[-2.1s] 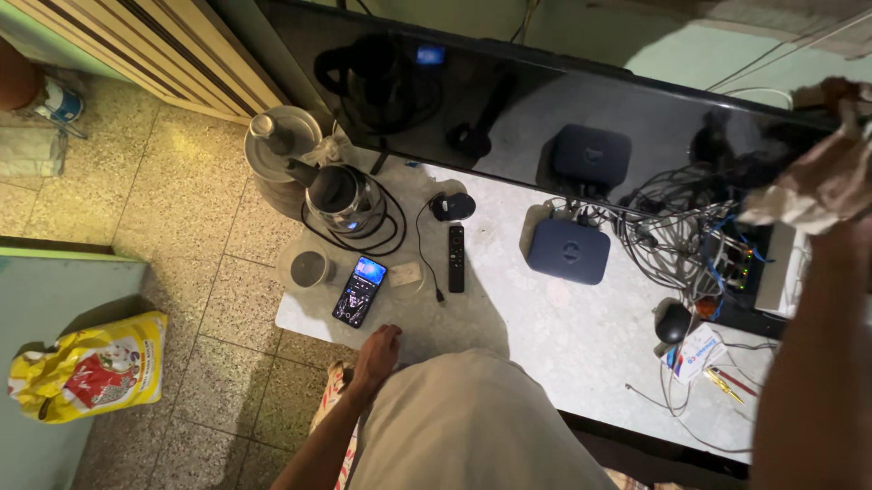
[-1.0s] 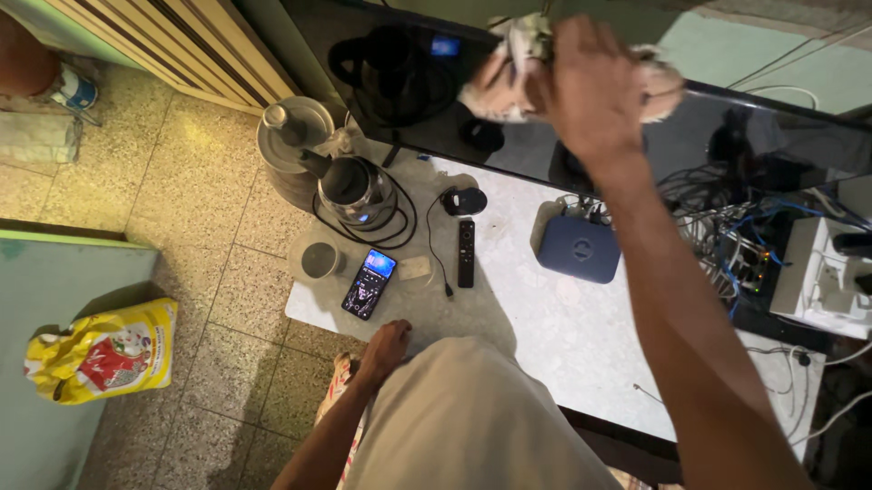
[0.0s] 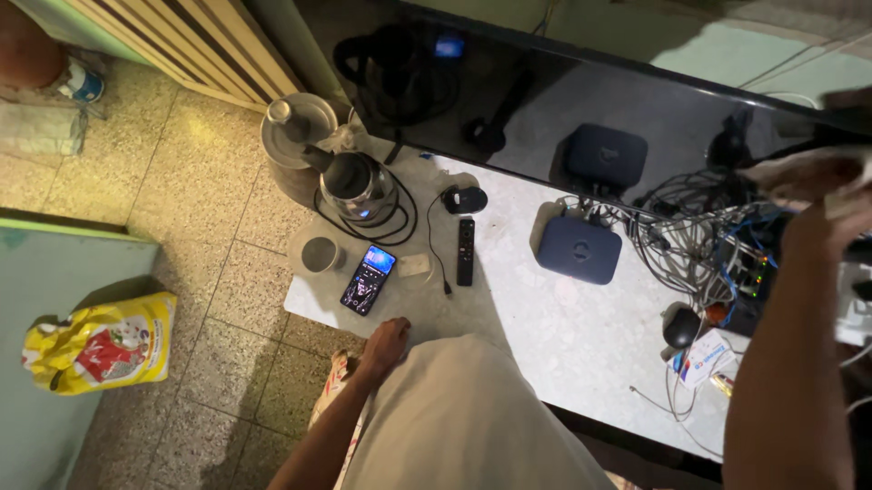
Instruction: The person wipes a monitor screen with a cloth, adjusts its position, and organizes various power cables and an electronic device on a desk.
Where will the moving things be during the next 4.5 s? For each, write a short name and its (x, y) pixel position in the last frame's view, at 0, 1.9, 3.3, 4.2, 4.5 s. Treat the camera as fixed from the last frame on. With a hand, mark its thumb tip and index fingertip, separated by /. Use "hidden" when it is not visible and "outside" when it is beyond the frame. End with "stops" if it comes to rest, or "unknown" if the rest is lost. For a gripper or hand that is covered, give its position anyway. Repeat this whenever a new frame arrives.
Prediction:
beige patterned cloth: hidden (725, 128) (610, 82) (495, 57) (445, 40)
left hand: (403, 330)/(407, 325) (445, 300)/(457, 287) (624, 60)/(593, 48) (453, 14)/(465, 6) (418, 9)/outside

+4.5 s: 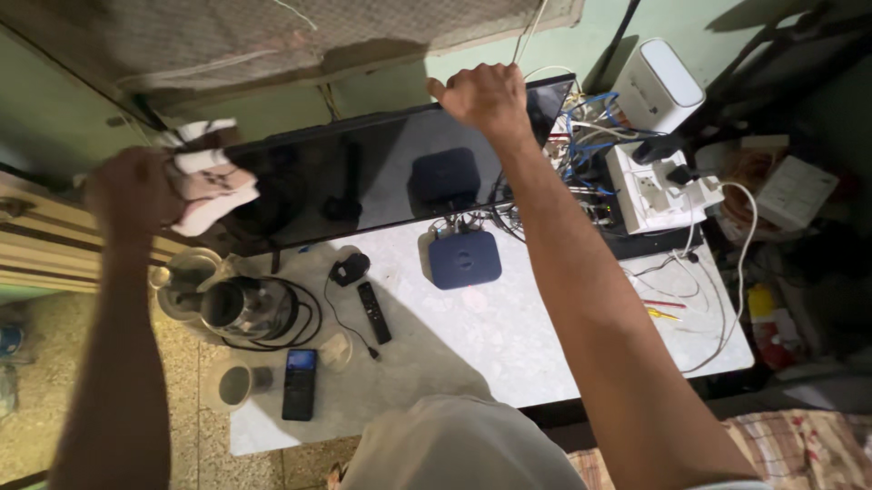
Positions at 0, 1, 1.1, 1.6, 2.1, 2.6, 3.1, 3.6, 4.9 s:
beige patterned cloth: (204, 177) (209, 174) (162, 183) (240, 166) (358, 143) (436, 129) (431, 113) (404, 114) (335, 146)
left hand: (161, 169)/(159, 163) (174, 165)/(176, 174) (123, 160)/(127, 187) (208, 139)/(196, 160) (363, 112)/(344, 134) (438, 117)/(435, 123) (456, 72)/(448, 73) (433, 90)/(426, 92) (329, 126)/(314, 152)

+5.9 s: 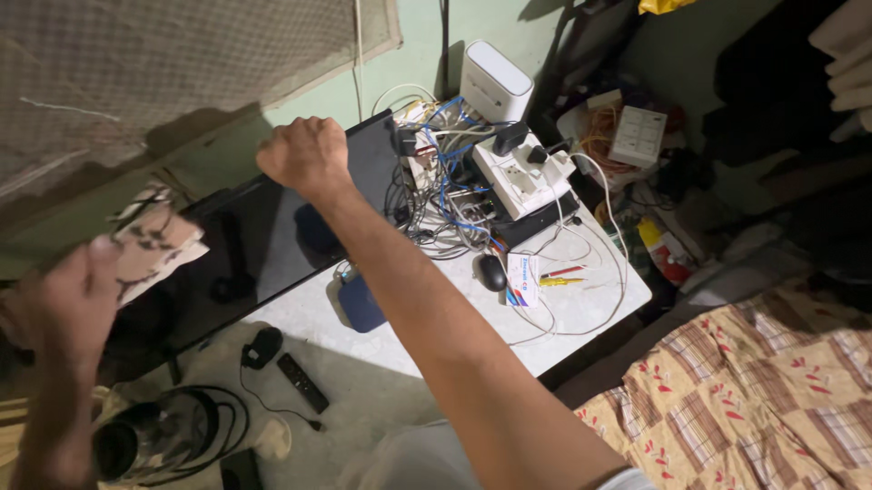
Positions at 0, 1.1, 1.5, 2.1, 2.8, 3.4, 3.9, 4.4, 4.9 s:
beige patterned cloth: (147, 245) (240, 197) (320, 180) (420, 226) (423, 219) (392, 153) (428, 258) (427, 339) (572, 176)
left hand: (105, 254)/(101, 261) (258, 229)/(244, 207) (103, 245)/(105, 252) (120, 246)/(122, 263) (125, 243)/(133, 268) (115, 246)/(121, 253) (116, 227)/(117, 235) (423, 339)/(419, 307) (550, 159)/(549, 142)
right hand: (270, 148)/(287, 154) (211, 217)/(192, 180) (361, 160)/(353, 131) (409, 223)/(414, 203) (423, 199)/(424, 194) (375, 185)/(381, 167) (456, 241)/(443, 231) (448, 345)/(436, 337) (604, 190)/(607, 151)

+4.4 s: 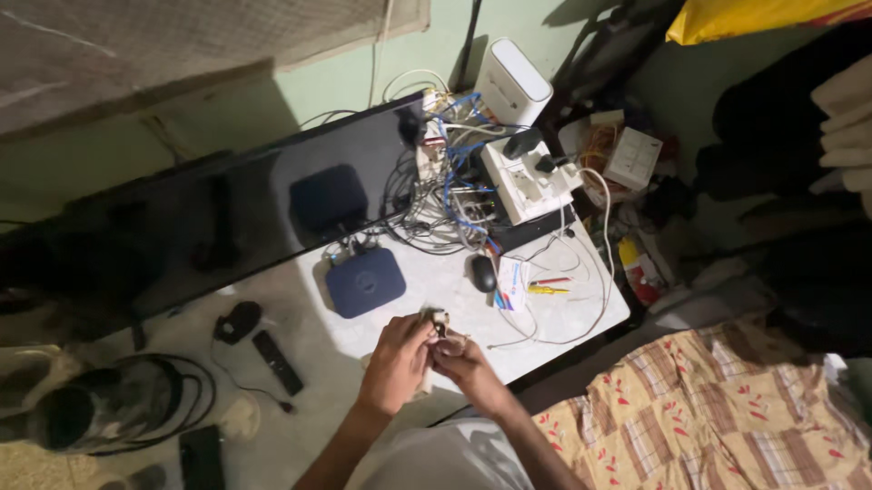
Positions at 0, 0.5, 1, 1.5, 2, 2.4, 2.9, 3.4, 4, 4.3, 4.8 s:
beige patterned cloth: (429, 340) (584, 190) (570, 192) (552, 179) (574, 187) (578, 184) (558, 187) (555, 183) (559, 191) (561, 192) (552, 193)
left hand: (428, 342)/(428, 310) (565, 170)/(566, 153) (568, 178)/(569, 180) (537, 154)/(541, 152) (568, 165)/(571, 164) (573, 163)/(573, 164) (575, 189)/(572, 178) (587, 212)/(589, 178) (585, 206)/(583, 188) (580, 202)/(575, 185) (553, 187)/(548, 158)
right hand: (448, 347)/(435, 337) (609, 206)/(617, 167) (571, 192)/(571, 164) (567, 194)/(567, 163) (569, 191)/(567, 164) (571, 183)/(565, 161) (583, 173)/(568, 162) (574, 181)/(566, 165) (573, 181)/(570, 164) (564, 188)/(570, 164) (565, 194)/(566, 169)

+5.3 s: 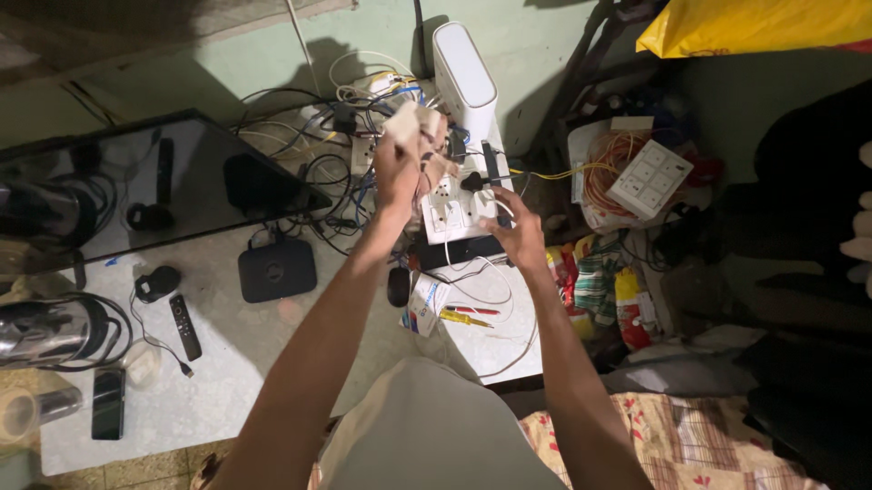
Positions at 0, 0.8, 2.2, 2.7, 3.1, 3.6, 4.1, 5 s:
beige patterned cloth: (416, 139) (466, 208) (289, 222) (3, 232) (16, 188) outside (215, 135) (60, 157)
left hand: (425, 138)/(434, 132) (468, 187)/(476, 188) (118, 409)/(129, 397) (47, 421)/(62, 410) (50, 428)/(61, 413) outside outside/(8, 417) outside
right hand: (483, 223)/(496, 190) (491, 218)/(503, 203) (299, 250)/(304, 201) outside (38, 169)/(45, 164) outside (191, 97)/(222, 100) (32, 136)/(56, 135)

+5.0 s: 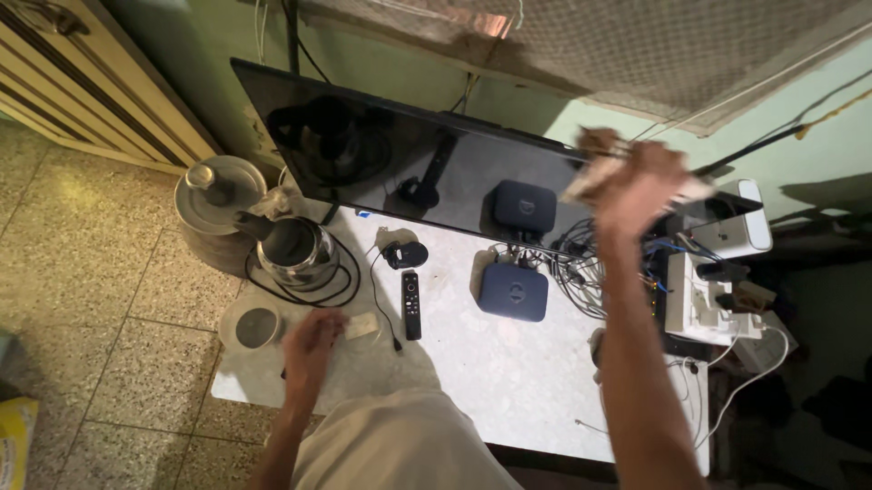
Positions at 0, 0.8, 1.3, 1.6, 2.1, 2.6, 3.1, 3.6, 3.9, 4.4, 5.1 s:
beige patterned cloth: (620, 170) (463, 134) (643, 180) (695, 183) (653, 174) (365, 130) (301, 80) (268, 147) (287, 175) (287, 187) (258, 72)
left hand: (330, 318)/(339, 314) (464, 115)/(455, 96) (654, 167)/(656, 152) (711, 179)/(721, 167) (653, 162)/(651, 151) (354, 115)/(352, 106) (267, 58)/(267, 60) (283, 147)/(276, 138) (296, 165)/(296, 153) (296, 180)/(300, 176) (227, 65)/(254, 59)
right hand: (635, 153)/(628, 155) (652, 124)/(646, 135) (755, 166)/(757, 157) (732, 176)/(704, 166) (751, 173)/(711, 162) (666, 119)/(660, 141) (672, 133)/(667, 152) (679, 133)/(673, 156) (674, 130)/(674, 148) (690, 131)/(673, 157) (679, 128)/(666, 167)

